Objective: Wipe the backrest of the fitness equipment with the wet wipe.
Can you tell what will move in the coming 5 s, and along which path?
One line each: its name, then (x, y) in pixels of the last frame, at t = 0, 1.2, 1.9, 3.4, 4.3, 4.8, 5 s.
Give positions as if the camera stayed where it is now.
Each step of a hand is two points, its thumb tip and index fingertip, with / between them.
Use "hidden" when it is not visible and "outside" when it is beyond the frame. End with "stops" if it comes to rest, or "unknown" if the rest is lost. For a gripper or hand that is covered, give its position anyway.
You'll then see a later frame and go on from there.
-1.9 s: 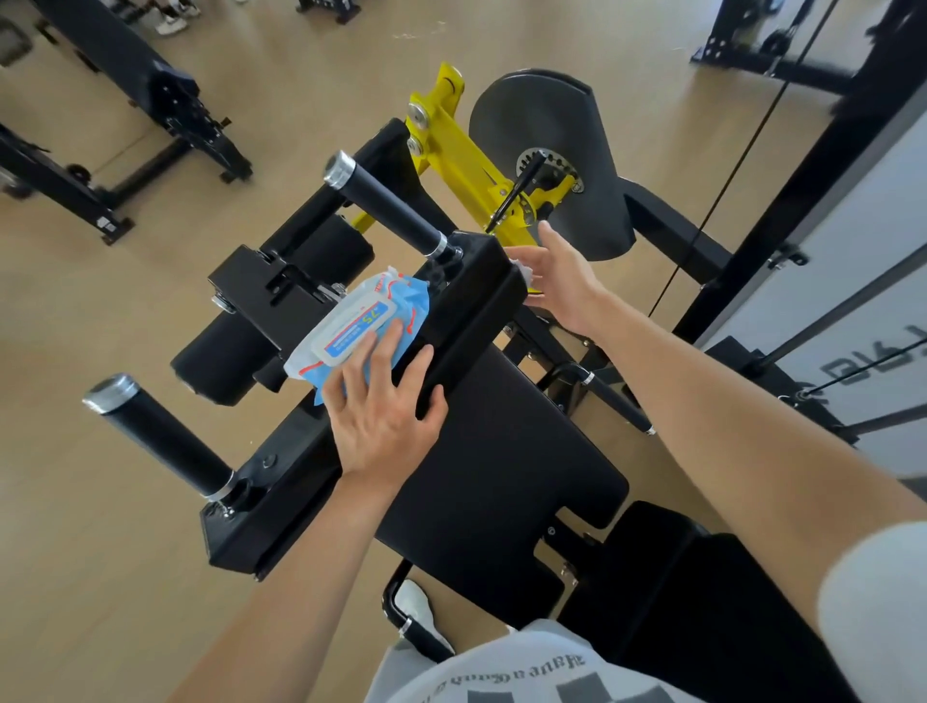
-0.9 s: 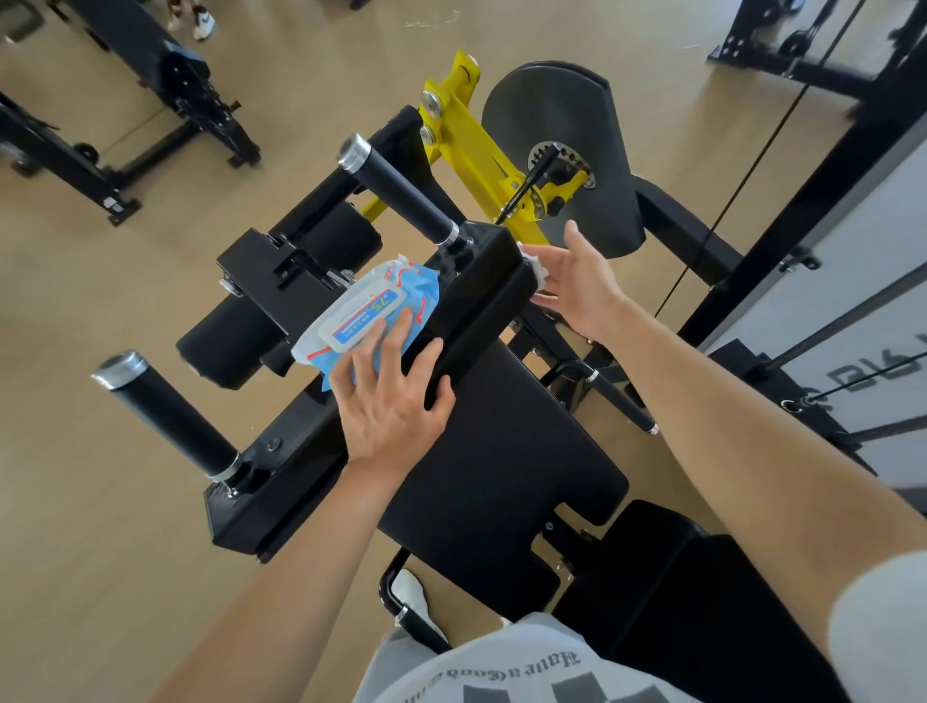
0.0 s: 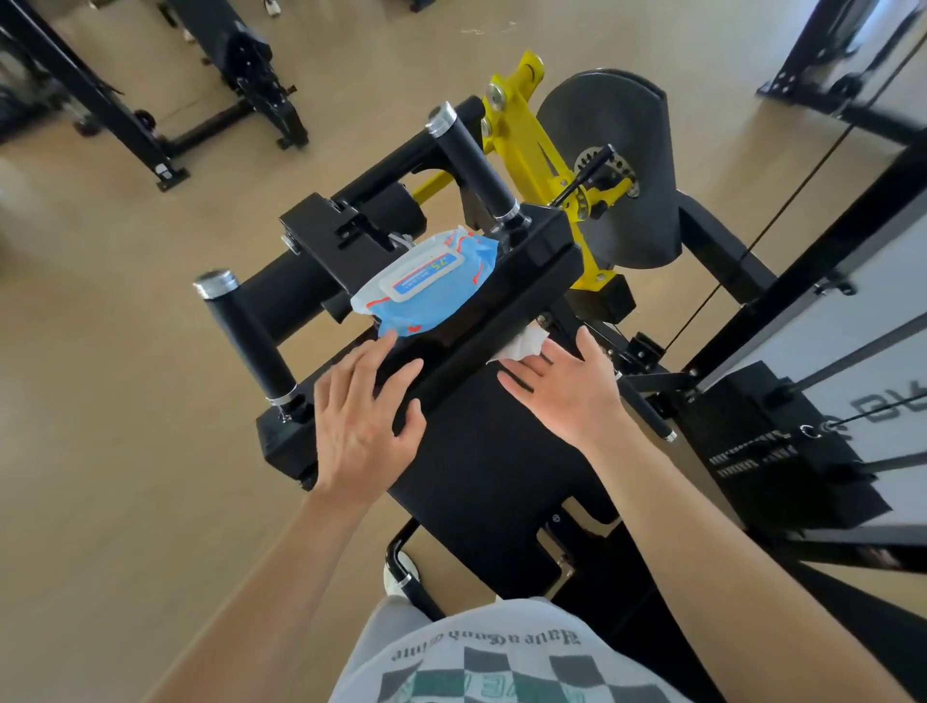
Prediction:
white wet wipe: (523, 344) (322, 536) (279, 470) (292, 482) (278, 478) (306, 497) (282, 473)
left hand: (401, 392)/(404, 360) (300, 521)/(314, 507) (281, 468)/(282, 458) (300, 485)/(291, 470) (295, 489)/(283, 457) (319, 507)/(304, 477) (295, 488)/(274, 455)
right hand: (576, 332)/(527, 339) (328, 531)/(328, 517) (328, 525)/(336, 464) (337, 511)/(359, 454) (357, 462)/(404, 402) stops

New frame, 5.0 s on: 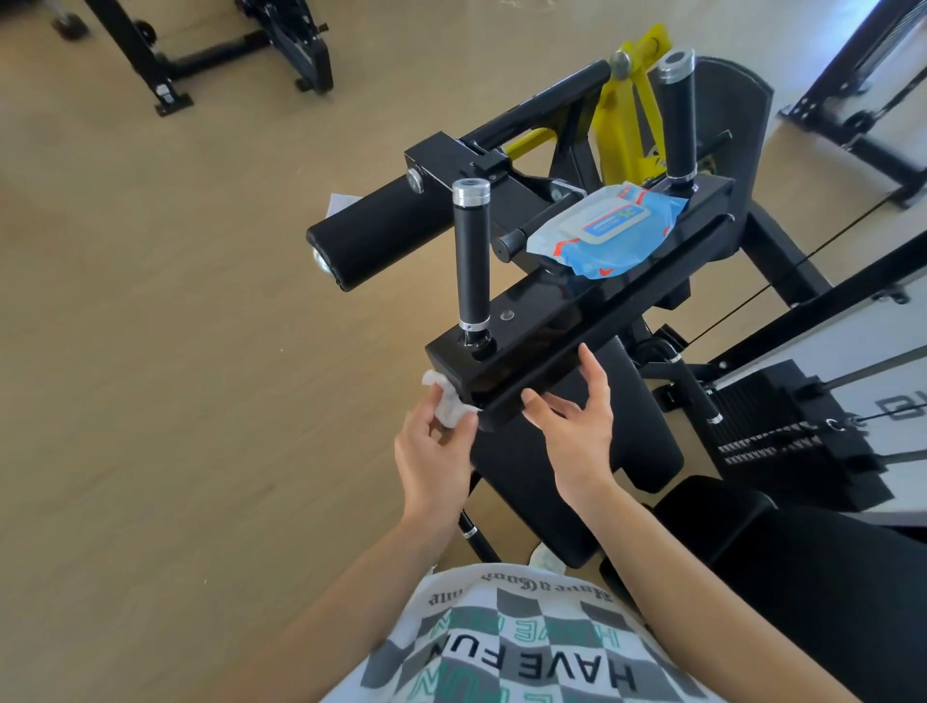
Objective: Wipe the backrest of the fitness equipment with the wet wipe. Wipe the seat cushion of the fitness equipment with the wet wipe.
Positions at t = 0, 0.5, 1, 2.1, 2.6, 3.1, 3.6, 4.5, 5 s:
white wet wipe: (449, 401) (474, 430) (468, 424) (584, 597) outside outside outside outside outside
left hand: (467, 416)/(436, 384) (475, 434)/(465, 417) (482, 435)/(490, 434) (595, 565)/(600, 570) outside outside outside outside outside
right hand: (521, 397)/(577, 346) (520, 398)/(575, 346) (520, 401)/(572, 346) (579, 604)/(607, 578) outside outside outside outside outside

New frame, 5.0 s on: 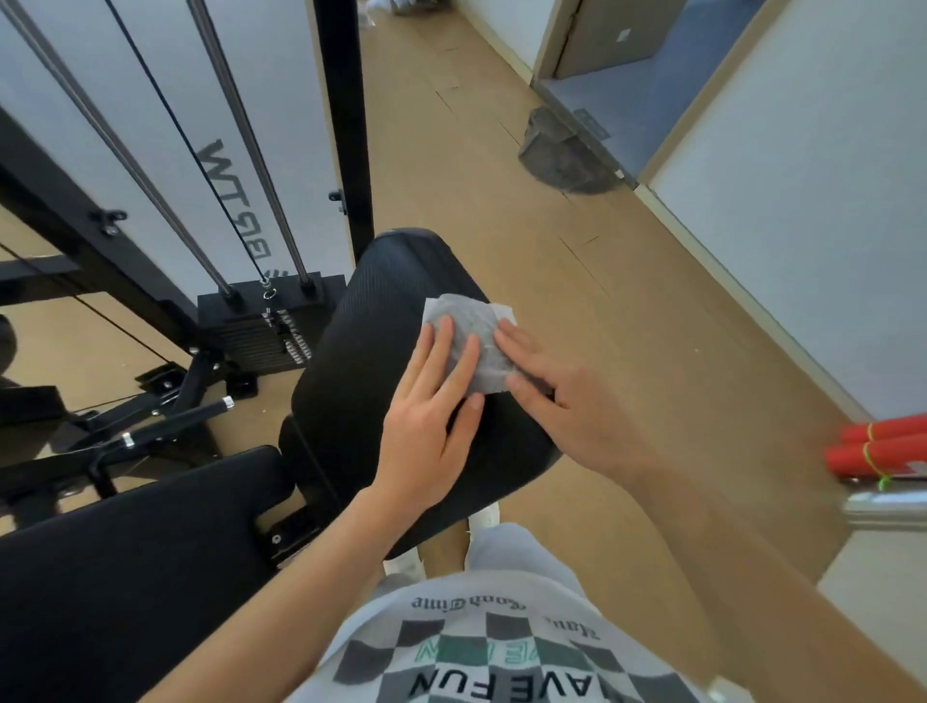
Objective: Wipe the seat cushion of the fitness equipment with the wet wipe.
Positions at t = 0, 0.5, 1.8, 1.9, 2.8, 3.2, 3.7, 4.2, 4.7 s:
white wet wipe: (471, 341) (527, 426) (393, 261) (388, 264) (316, 369) (302, 397) (301, 403) (291, 433) (281, 426)
left hand: (475, 389)/(466, 337) (520, 473)/(526, 429) (384, 280)/(364, 244) (378, 282)/(361, 248) (309, 382)/(305, 364) (293, 409)/(280, 390) (296, 422)/(289, 408) (271, 452)/(274, 446) (282, 437)/(279, 426)
right hand: (512, 381)/(502, 330) (564, 460)/(566, 421) (391, 259)/(382, 227) (386, 260)/(378, 232) (326, 362)/(315, 350) (304, 394)/(294, 385) (298, 392)/(299, 388) (291, 423)/(289, 413) (273, 417)/(295, 416)

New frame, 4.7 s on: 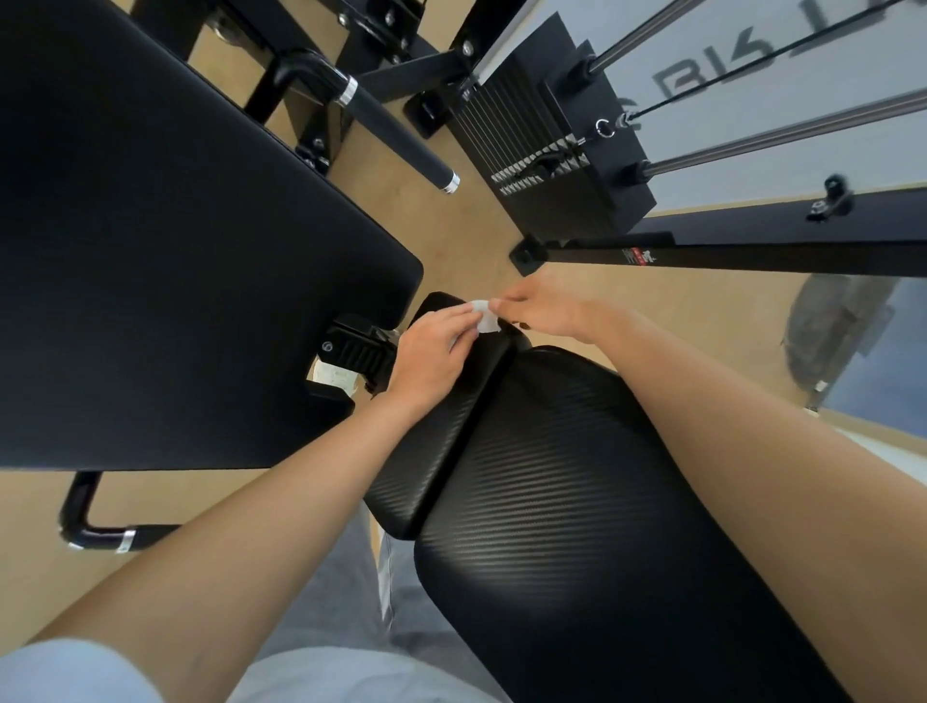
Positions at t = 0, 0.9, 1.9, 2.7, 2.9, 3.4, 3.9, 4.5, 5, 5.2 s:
white wet wipe: (482, 316) (423, 316) (391, 420) (381, 390) (372, 430) (451, 378) (389, 477) (356, 433) (372, 465) (354, 441)
left hand: (472, 329)/(480, 309) (401, 338)/(409, 322) (382, 435)/(390, 439) (372, 404)/(372, 402) (362, 442)/(361, 442) (438, 398)/(437, 394) (376, 492)/(376, 493) (350, 447)/(351, 429) (375, 510)/(381, 465) (358, 471)/(363, 440)
right hand: (494, 304)/(501, 321) (432, 310)/(422, 301) (394, 439)/(376, 413) (390, 408)/(380, 385) (382, 452)/(368, 431) (464, 396)/(450, 376) (403, 512)/(383, 487) (373, 448)/(364, 435) (400, 482)/(383, 460) (376, 465)/(363, 443)

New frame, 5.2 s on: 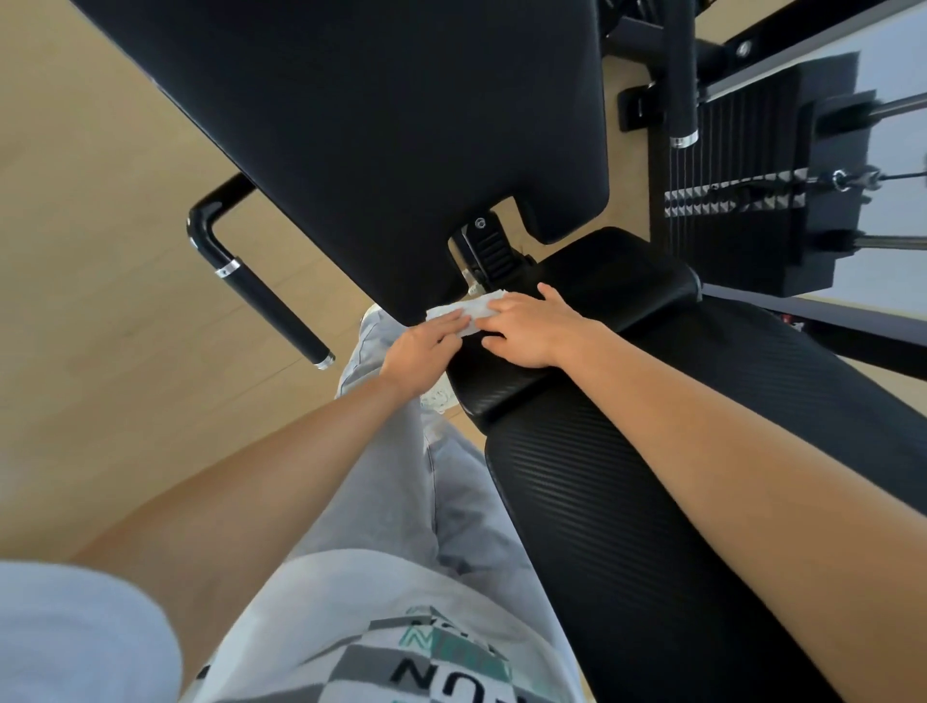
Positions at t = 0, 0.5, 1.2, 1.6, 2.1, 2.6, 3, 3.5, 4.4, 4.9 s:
white wet wipe: (468, 310) (499, 372) (620, 282) (709, 334) (754, 324) (679, 386) (743, 367) (632, 432) (908, 460) (690, 658)
left hand: (454, 340)/(466, 321) (468, 438)/(504, 402) (588, 327)/(613, 303) (658, 392)/(690, 367) (703, 355)/(722, 318) (609, 426)/(646, 398) (679, 403)/(716, 355) (559, 470)/(610, 406) (797, 481)/(859, 436) (574, 656)/(660, 608)
right hand: (485, 338)/(474, 318) (535, 389)/(513, 369) (646, 302)/(648, 296) (731, 379)/(730, 376) (730, 375)/(750, 322) (665, 462)/(669, 409) (712, 446)/(733, 366) (621, 512)/(624, 431) (909, 541)/(909, 463) outside/(683, 672)

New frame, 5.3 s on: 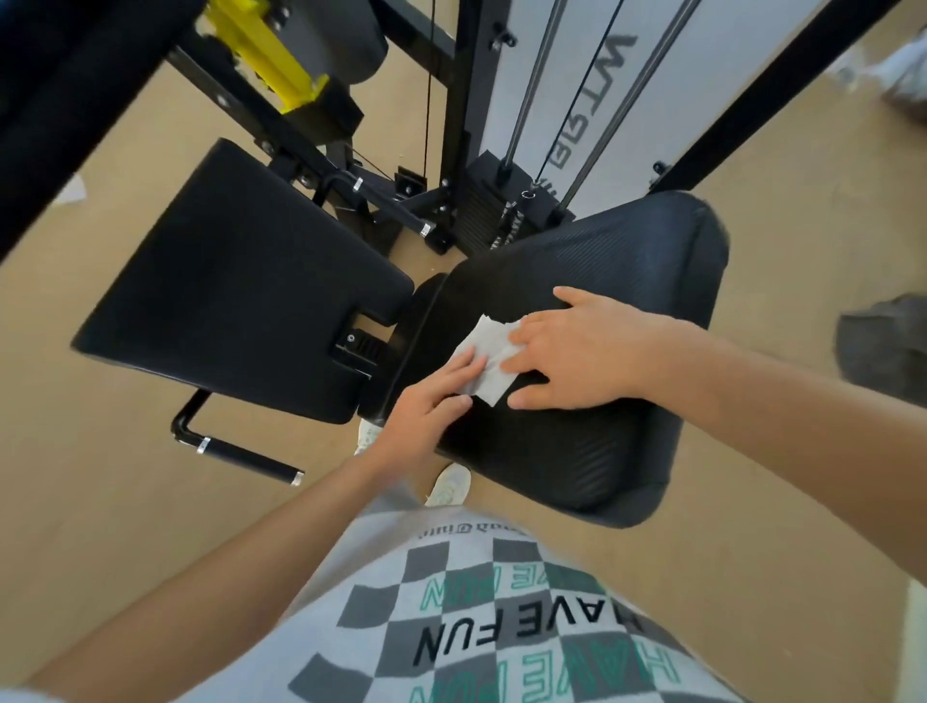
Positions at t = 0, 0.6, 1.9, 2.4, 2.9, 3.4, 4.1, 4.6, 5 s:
white wet wipe: (492, 357) (547, 278) (580, 332) (712, 260) (654, 408) (659, 395) (532, 460) (614, 453) (504, 469)
left hand: (471, 399)/(486, 360) (528, 305)/(540, 274) (518, 385)/(575, 334) (709, 259)/(731, 266) (636, 436)/(667, 424) (651, 423)/(688, 394) (507, 464)/(516, 450) (564, 451)/(599, 416) (476, 463)/(480, 454)
right hand: (507, 395)/(501, 366) (545, 328)/(560, 294) (524, 413)/(599, 368) (636, 329)/(702, 280) (636, 495)/(650, 473) (645, 460)/(680, 439) (521, 497)/(528, 500) (586, 506)/(615, 508) (513, 506)/(530, 495)

